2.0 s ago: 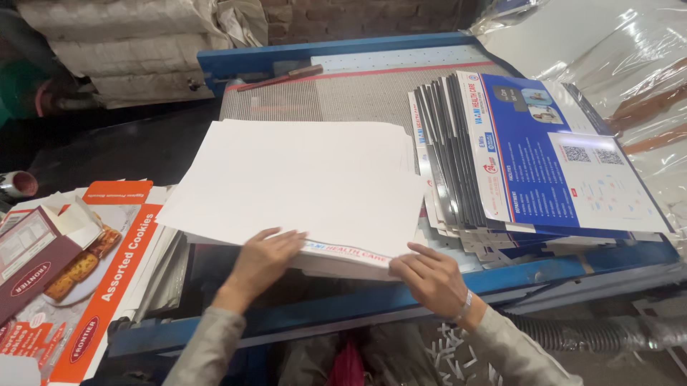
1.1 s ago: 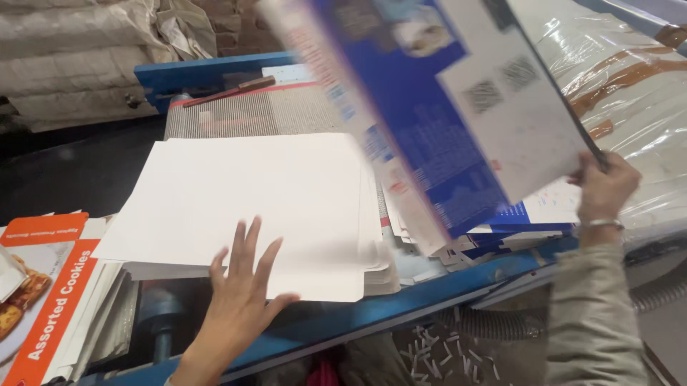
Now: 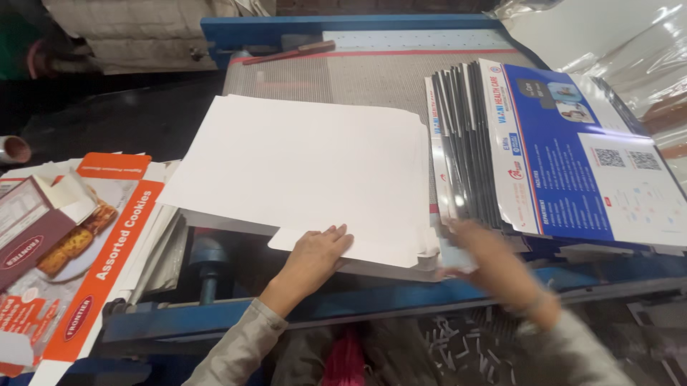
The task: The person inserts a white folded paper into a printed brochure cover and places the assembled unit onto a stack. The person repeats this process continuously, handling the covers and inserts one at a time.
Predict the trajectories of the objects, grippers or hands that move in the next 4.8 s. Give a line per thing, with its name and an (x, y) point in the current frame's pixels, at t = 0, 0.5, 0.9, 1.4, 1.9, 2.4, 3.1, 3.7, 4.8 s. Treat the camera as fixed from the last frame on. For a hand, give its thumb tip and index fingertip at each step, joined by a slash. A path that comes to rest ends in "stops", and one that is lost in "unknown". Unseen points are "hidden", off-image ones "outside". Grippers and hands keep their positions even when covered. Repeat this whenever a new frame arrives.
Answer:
white and blue printed brochure cover: (306, 172) (300, 166) (295, 169) (292, 171) (296, 170) (284, 170) (293, 166) (295, 154) (299, 155)
left hand: (343, 263)/(346, 241) (394, 232)/(386, 226) (379, 236)/(381, 228) (368, 244)/(370, 235) (368, 244)/(368, 237) (364, 234)/(361, 229) (323, 213)/(303, 196) (335, 198)/(330, 175) (338, 197)/(339, 173)
right hand: (446, 276)/(445, 225) (395, 226)/(396, 221) (383, 231)/(383, 223) (375, 232)/(373, 222) (377, 234)/(377, 226) (440, 265)/(441, 258) (396, 224)/(397, 218) (392, 207)/(402, 214) (350, 180)/(355, 153)

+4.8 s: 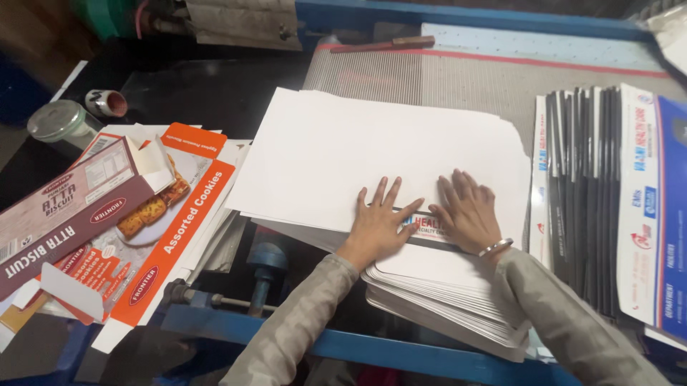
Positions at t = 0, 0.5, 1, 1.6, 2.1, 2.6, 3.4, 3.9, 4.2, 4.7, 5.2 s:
white and blue printed brochure cover: (381, 169) (394, 172) (379, 170) (384, 183) (397, 194) (428, 212) (483, 354) (636, 193) outside outside outside
left hand: (417, 226)/(423, 199) (419, 231)/(424, 203) (447, 217)/(447, 187) (458, 262)/(463, 216) (461, 241)/(463, 214) (364, 218)/(365, 191) (390, 290)/(396, 275) (463, 204)/(456, 138) (375, 287)/(368, 236) (431, 323)/(425, 259) (495, 327)/(478, 267)
right hand: (433, 207)/(445, 176) (435, 231)/(439, 192) (448, 176)/(456, 161) (433, 232)/(438, 199) (463, 243)/(465, 224) (459, 311)/(466, 271) (522, 360)/(524, 350) (610, 287)/(632, 307) (608, 307)/(623, 316) (636, 331)/(640, 315) (560, 324)/(553, 288)

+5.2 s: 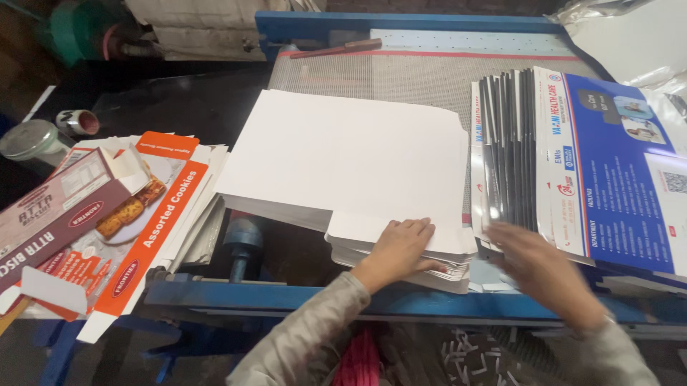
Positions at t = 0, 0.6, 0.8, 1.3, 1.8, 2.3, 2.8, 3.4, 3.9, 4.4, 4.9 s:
white and blue printed brochure cover: (349, 163) (349, 163) (350, 166) (353, 166) (350, 158) (346, 158) (346, 156) (349, 159) (309, 173) (338, 175) (337, 172)
left hand: (443, 273)/(429, 226) (444, 274)/(428, 229) (445, 277)/(426, 231) (413, 241)/(417, 232) (406, 238)/(403, 233) (404, 241)/(403, 236) (403, 242)/(402, 237) (404, 244)/(403, 240) (404, 237)/(401, 237) (424, 251)/(426, 250) (428, 246)/(424, 246)
right hand: (492, 262)/(485, 232) (469, 260)/(460, 247) (464, 261)/(458, 251) (420, 235)/(417, 225) (401, 234)/(400, 231) (404, 235)/(403, 223) (400, 237)/(406, 237) (404, 237)/(412, 233) (492, 264)/(498, 254) (448, 247)/(452, 246) (436, 248)/(441, 239)

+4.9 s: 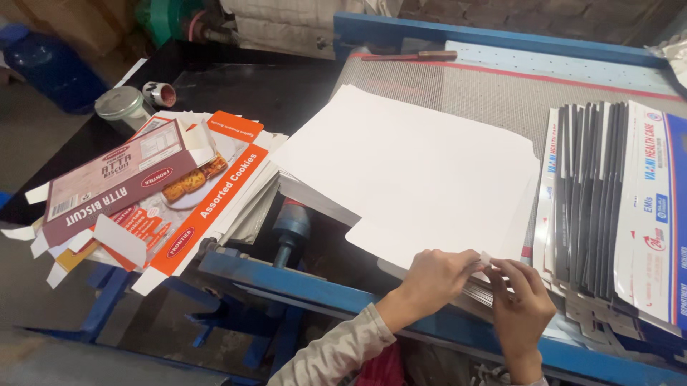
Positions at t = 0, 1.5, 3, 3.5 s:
white and blue printed brochure cover: (413, 177) (405, 164) stops
left hand: (483, 265)/(477, 265) (453, 253)/(461, 214) (443, 242)/(453, 223) (438, 215)/(436, 188)
right hand: (490, 268)/(497, 260) (442, 246)/(439, 210) (438, 219)/(439, 194) (438, 227)/(443, 192)

